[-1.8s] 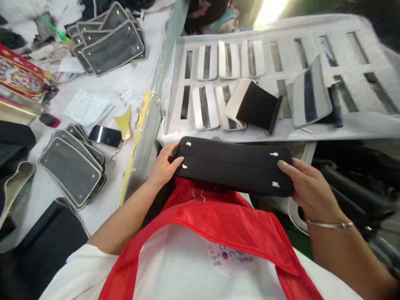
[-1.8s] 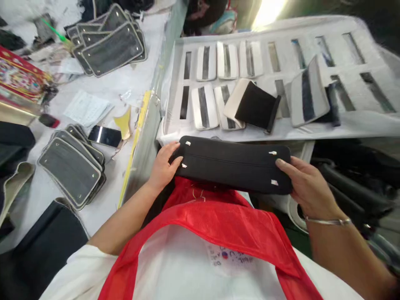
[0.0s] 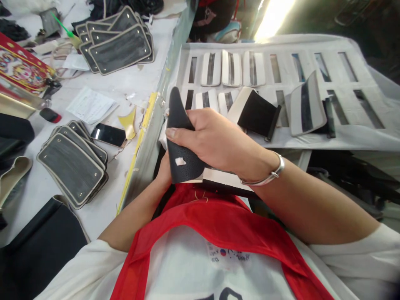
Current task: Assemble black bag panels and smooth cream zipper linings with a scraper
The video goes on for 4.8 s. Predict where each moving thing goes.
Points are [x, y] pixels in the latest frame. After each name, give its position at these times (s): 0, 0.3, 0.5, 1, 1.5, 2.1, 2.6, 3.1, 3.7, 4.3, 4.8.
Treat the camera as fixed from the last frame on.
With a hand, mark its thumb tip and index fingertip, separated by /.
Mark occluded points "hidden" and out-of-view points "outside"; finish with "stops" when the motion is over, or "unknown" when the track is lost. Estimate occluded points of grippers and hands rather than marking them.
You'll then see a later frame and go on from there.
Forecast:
black oblong base panel with four studs: [182, 137] [215, 124] [248, 156] [238, 170] [235, 170] [233, 170] [233, 169] [233, 170] [238, 171] [244, 170] [246, 169]
black bag body with gray handle: hidden [240, 188] [233, 189] hidden hidden hidden [228, 145] [227, 145] [232, 143] [236, 141] [238, 142]
right hand: [176, 121]/[177, 147] [218, 126]/[222, 138] [282, 152]/[286, 156] [272, 174]/[269, 172] [269, 175]/[267, 176] [270, 175]/[268, 178] [273, 172]/[273, 180] [276, 175]/[273, 180] [284, 173]/[288, 184] [288, 173]/[294, 184] [286, 174]/[288, 185]

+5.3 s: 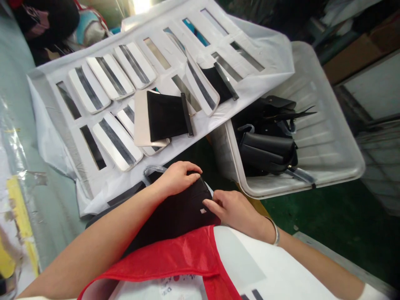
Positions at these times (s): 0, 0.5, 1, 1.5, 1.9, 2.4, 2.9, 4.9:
black oblong base panel with four studs: [161, 220] [164, 224] [161, 231] [160, 234] [161, 227] [157, 225] [148, 222] [140, 228]
black bag body with gray handle: [134, 195] hidden hidden hidden hidden [129, 199] [116, 204] [131, 195]
left hand: [198, 175]/[203, 174] [202, 182]/[204, 180] [204, 195]/[205, 182] [203, 198]/[204, 181] [194, 193]/[194, 169] [128, 230]/[124, 217] [85, 256]/[83, 252] [90, 252]/[98, 262]
right hand: [205, 199]/[216, 207] [211, 204]/[218, 216] [212, 213]/[220, 220] [209, 217]/[219, 230] [212, 209]/[219, 212] [192, 186]/[195, 167] [182, 187]/[192, 172] [190, 191]/[187, 182]

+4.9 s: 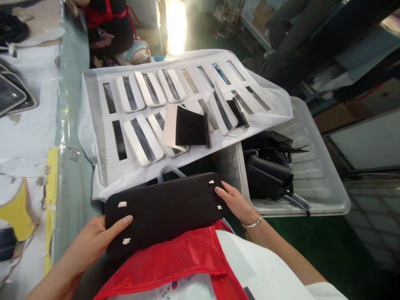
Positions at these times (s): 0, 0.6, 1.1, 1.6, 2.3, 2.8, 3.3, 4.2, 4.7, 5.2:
black oblong base panel with four studs: [170, 210] [170, 212] [176, 207] [178, 206] [156, 205] [153, 206] [155, 207] [154, 215] [156, 210] [158, 206]
black bag body with gray handle: [166, 181] [165, 183] [172, 177] [173, 176] [135, 182] hidden hidden hidden hidden hidden
right hand: [214, 188]/[208, 182] [215, 188]/[209, 183] [218, 187]/[211, 179] [219, 186]/[213, 180] [149, 200]/[141, 181] [124, 214]/[118, 197] [122, 214]/[115, 199] [121, 218]/[113, 201] [123, 215]/[116, 198] [117, 209]/[119, 195]

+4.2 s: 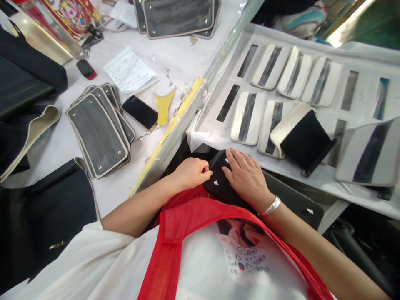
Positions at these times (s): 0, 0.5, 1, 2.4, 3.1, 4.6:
black oblong base panel with four studs: [259, 192] [264, 190] [266, 188] [245, 177] [247, 177] [253, 197]
left hand: [212, 173]/[205, 177] [223, 170]/[209, 172] [220, 165]/[211, 171] [195, 148]/[190, 145] [147, 100]/[128, 86] [211, 195]/[204, 178]
right hand: [225, 168]/[226, 151] [226, 167]/[228, 151] [226, 159]/[230, 150] [227, 152]/[232, 156] [229, 152]/[231, 156] [227, 155]/[231, 157]

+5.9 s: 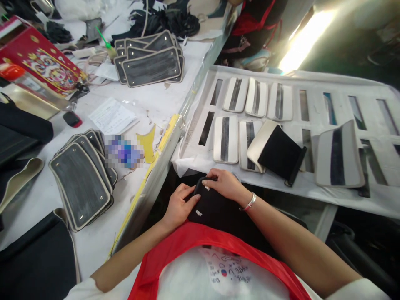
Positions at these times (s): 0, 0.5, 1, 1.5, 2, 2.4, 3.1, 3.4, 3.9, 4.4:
black oblong base panel with four studs: [238, 217] [252, 229] [263, 242] [275, 240] [270, 237] [261, 242] [263, 241] [260, 240] [254, 235] [249, 228]
black bag body with gray handle: [194, 180] [256, 198] [261, 203] [269, 203] [264, 200] hidden hidden hidden hidden hidden
left hand: [200, 195]/[201, 189] [224, 205]/[223, 184] [314, 234]/[310, 230] [317, 232]/[309, 232] [312, 228]/[308, 228] [324, 243]/[310, 234] [323, 245]/[309, 233] [326, 249]/[312, 241] [319, 240]/[313, 237] [273, 224]/[270, 207]
right hand: [204, 182]/[208, 184] [344, 243]/[328, 241] [327, 250]/[321, 255] [323, 242]/[319, 251] [317, 237]/[318, 246] [319, 295]/outside [306, 282]/outside [306, 278]/[308, 299] [313, 244]/[298, 232] [311, 238]/[309, 221]

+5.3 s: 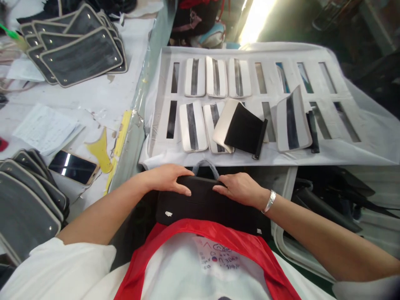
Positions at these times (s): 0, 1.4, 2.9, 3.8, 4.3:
black oblong base panel with four studs: [211, 206] [213, 212] [206, 217] [225, 215] [223, 224]
black bag body with gray handle: [206, 177] [210, 237] [203, 244] hidden hidden
left hand: [190, 193]/[196, 178] [166, 207]/[166, 178] [166, 197]/[165, 186] [310, 209]/[281, 185] [356, 232]/[297, 207]
right hand: [210, 191]/[220, 186] [228, 199]/[230, 185] [270, 215]/[261, 201] unknown

